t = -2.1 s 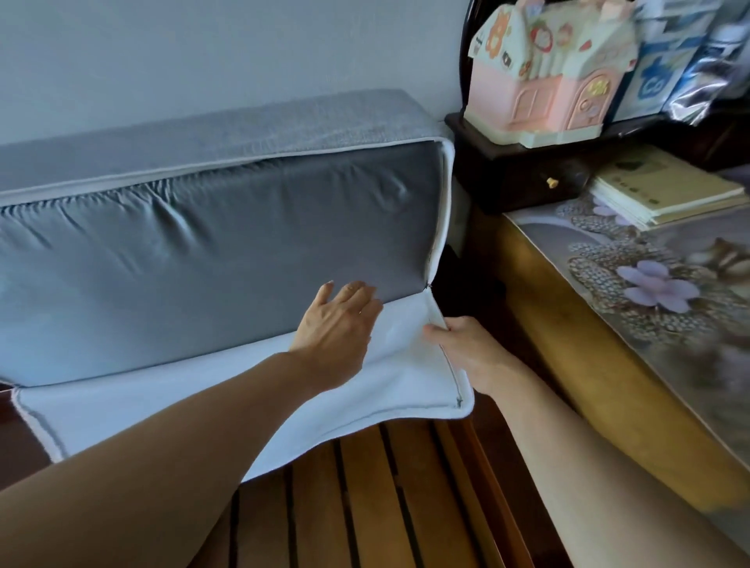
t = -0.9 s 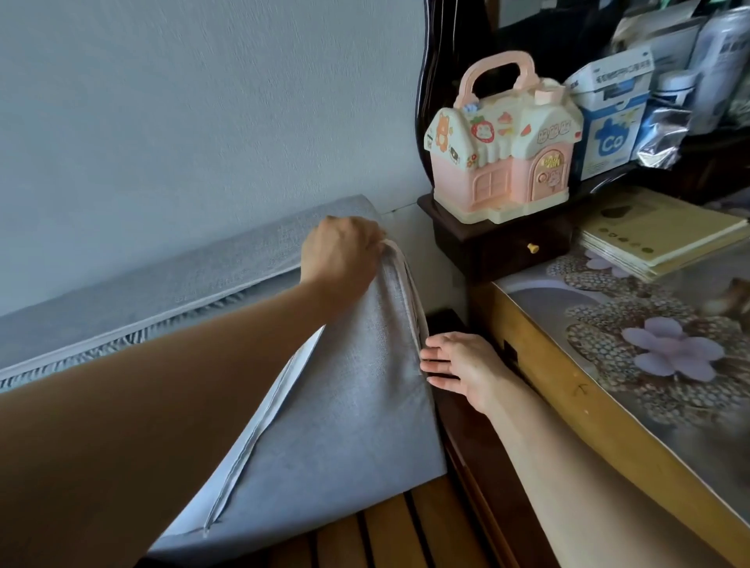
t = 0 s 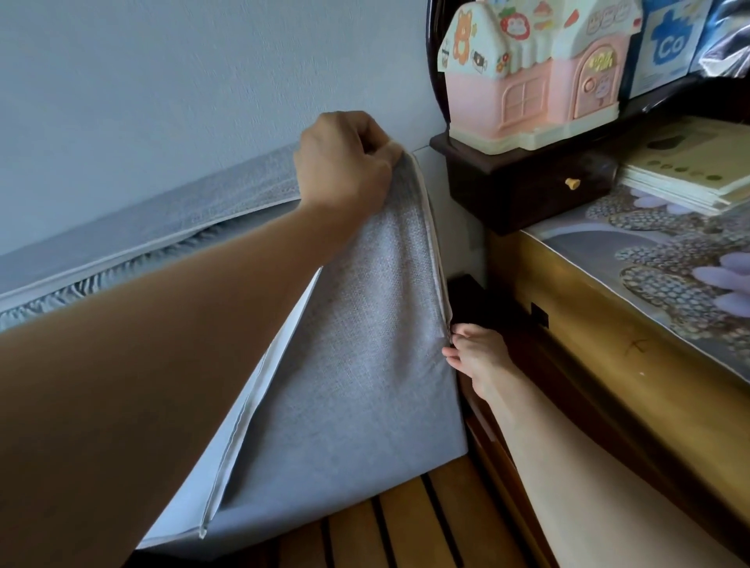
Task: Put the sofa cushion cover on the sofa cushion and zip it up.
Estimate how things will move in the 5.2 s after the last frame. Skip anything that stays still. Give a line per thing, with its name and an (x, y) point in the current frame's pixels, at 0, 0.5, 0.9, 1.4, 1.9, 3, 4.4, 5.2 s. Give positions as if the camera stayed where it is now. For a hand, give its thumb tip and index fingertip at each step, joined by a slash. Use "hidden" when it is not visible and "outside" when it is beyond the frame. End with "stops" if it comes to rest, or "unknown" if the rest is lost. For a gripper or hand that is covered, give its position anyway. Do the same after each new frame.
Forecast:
sofa cushion in gray zippered cover: (328, 340) (325, 336) (327, 338) (326, 328) (297, 325) (164, 344) (6, 410) outside
left hand: (392, 142)/(389, 150) (396, 141)/(392, 151) (397, 144)/(392, 155) (396, 150)/(390, 156) (353, 173)/(345, 175) (117, 288)/(116, 291) outside outside
right hand: (453, 340)/(445, 332) (454, 341)/(453, 337) (457, 304)/(449, 298) (433, 156)/(422, 167) (430, 135)/(420, 150) (380, 136)/(373, 160) (80, 257)/(58, 297) outside

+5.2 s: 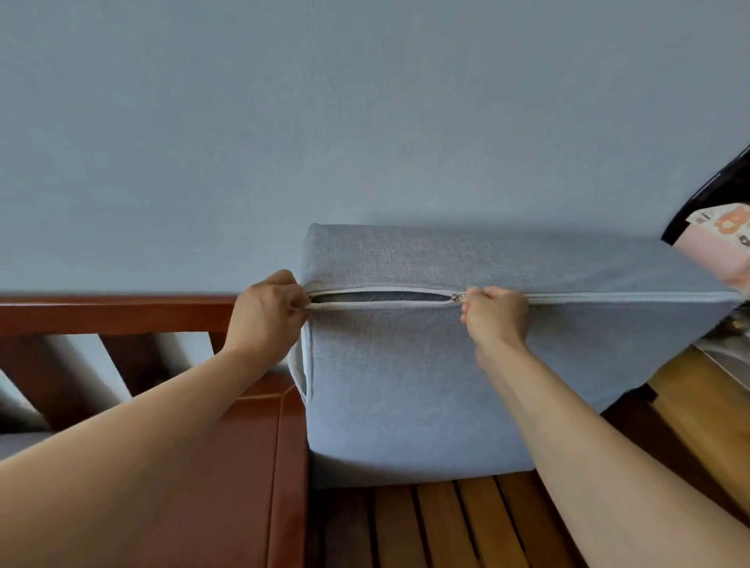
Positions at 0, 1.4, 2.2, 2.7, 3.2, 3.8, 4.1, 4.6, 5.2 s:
sofa cushion in gray zippered cover: (451, 363) (446, 345) (471, 342) (473, 336) (463, 340) (410, 374) (406, 390) (410, 396) (434, 383)
left hand: (302, 311)/(303, 310) (310, 302)/(304, 304) (322, 298)/(300, 301) (304, 291)/(304, 300) (292, 311)/(296, 327) (302, 356)/(299, 374) (300, 361)/(296, 381) (301, 389)/(298, 404) (303, 397)/(302, 414)
right hand: (467, 291)/(460, 308) (328, 266)/(321, 287) (342, 307)/(346, 292) (344, 305)/(347, 295) (330, 308)/(321, 289) (315, 294)/(309, 290) (321, 290)/(308, 288) (319, 292)/(306, 288) (320, 299)/(304, 293)

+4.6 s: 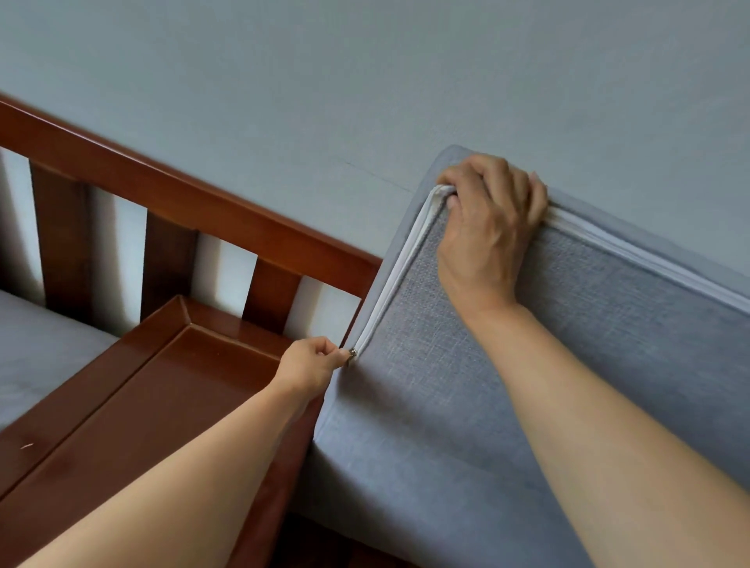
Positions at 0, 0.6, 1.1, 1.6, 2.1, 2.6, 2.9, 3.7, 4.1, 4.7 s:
sofa cushion in gray zippered cover: (516, 398) (552, 382) (565, 425) (547, 393) (565, 445) outside outside outside outside outside
left hand: (347, 347)/(336, 363) (342, 361)/(334, 380) (455, 263)/(446, 170) (650, 326)/(663, 246) outside outside unknown
right hand: (456, 194)/(444, 180) (456, 202)/(442, 182) (538, 282)/(578, 217) outside outside outside unknown

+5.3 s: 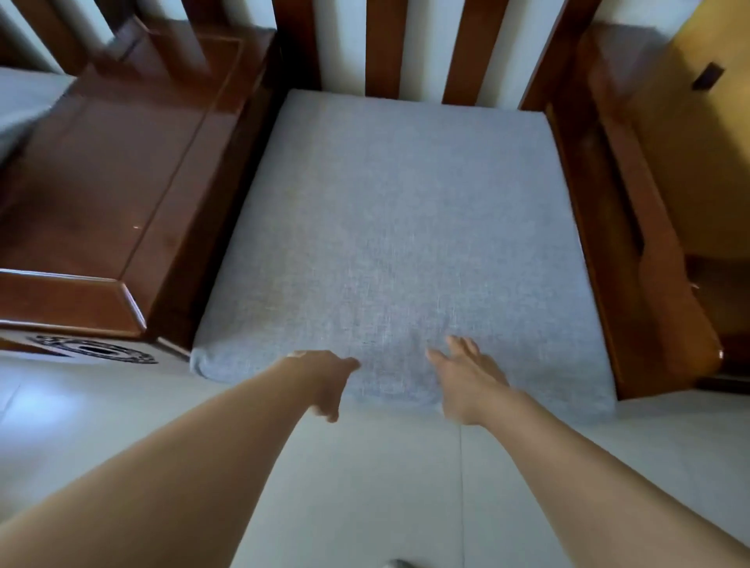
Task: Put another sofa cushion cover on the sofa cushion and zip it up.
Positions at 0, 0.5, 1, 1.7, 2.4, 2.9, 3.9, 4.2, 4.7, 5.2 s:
left hand: (335, 407)/(363, 354) (213, 379)/(230, 299) outside unknown
right hand: (453, 391)/(429, 341) (490, 391)/(459, 297) (229, 410)/(261, 262) outside outside outside outside outside outside outside

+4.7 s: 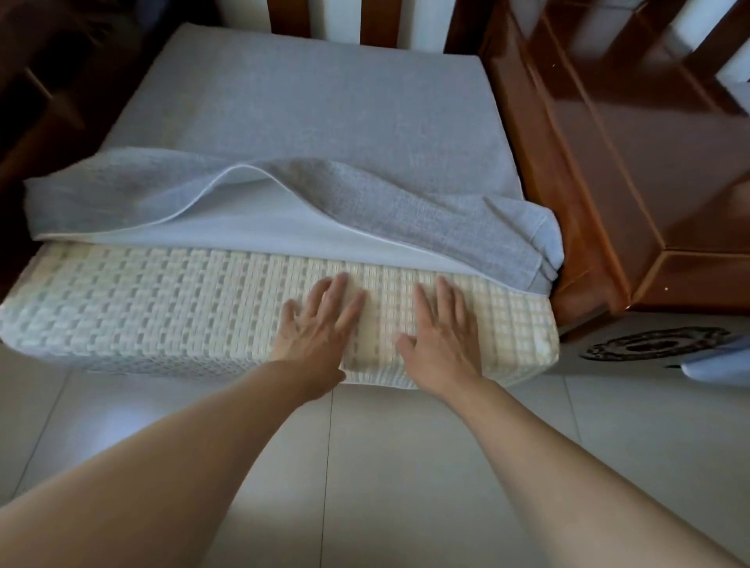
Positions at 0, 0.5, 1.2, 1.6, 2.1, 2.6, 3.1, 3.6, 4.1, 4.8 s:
cream woven sofa cushion: (293, 299) (302, 301) (309, 310) (310, 302) (303, 284) (292, 187) outside outside outside outside
loose gray cushion cover: (322, 152) (322, 152) (318, 154) (320, 142) (319, 110) (318, 23) outside (364, 43) outside outside
left hand: (350, 361)/(362, 280) (346, 378)/(354, 300) (301, 362)/(335, 352) (301, 348)/(343, 341) (284, 331)/(343, 310) (269, 267)/(342, 192) outside outside outside outside
right hand: (400, 326)/(421, 275) (400, 329)/(417, 294) (408, 365)/(388, 358) (406, 345)/(381, 341) (413, 331)/(392, 307) (455, 262)/(426, 164) outside outside outside outside

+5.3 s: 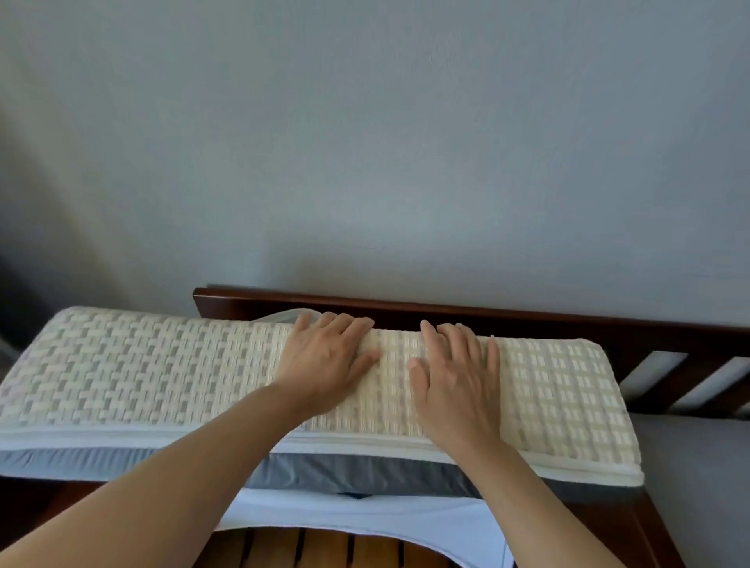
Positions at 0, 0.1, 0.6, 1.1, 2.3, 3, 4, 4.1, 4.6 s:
cream woven sofa cushion: (322, 398) (322, 397) (308, 399) (398, 405) (487, 394) (459, 391) (447, 394) (438, 400) (418, 411)
loose gray cushion cover: (363, 515) (357, 513) (302, 326) (302, 326) (299, 331) (371, 327) (432, 323) (421, 319) (448, 323)
left hand: (380, 347)/(370, 327) (377, 341)/(367, 329) (395, 343)/(373, 340) (541, 354)/(506, 351) (563, 323)/(563, 353) (562, 317)/(552, 337) (531, 334)/(533, 333) (519, 358)/(514, 355) (534, 348)/(527, 372)
right hand: (419, 358)/(427, 331) (416, 348)/(424, 330) (431, 352)/(434, 335) (556, 353)/(541, 338) (556, 363)/(553, 369) (574, 342)/(570, 342) (590, 382)/(590, 368) (587, 386)/(591, 367) (591, 401)/(598, 424)

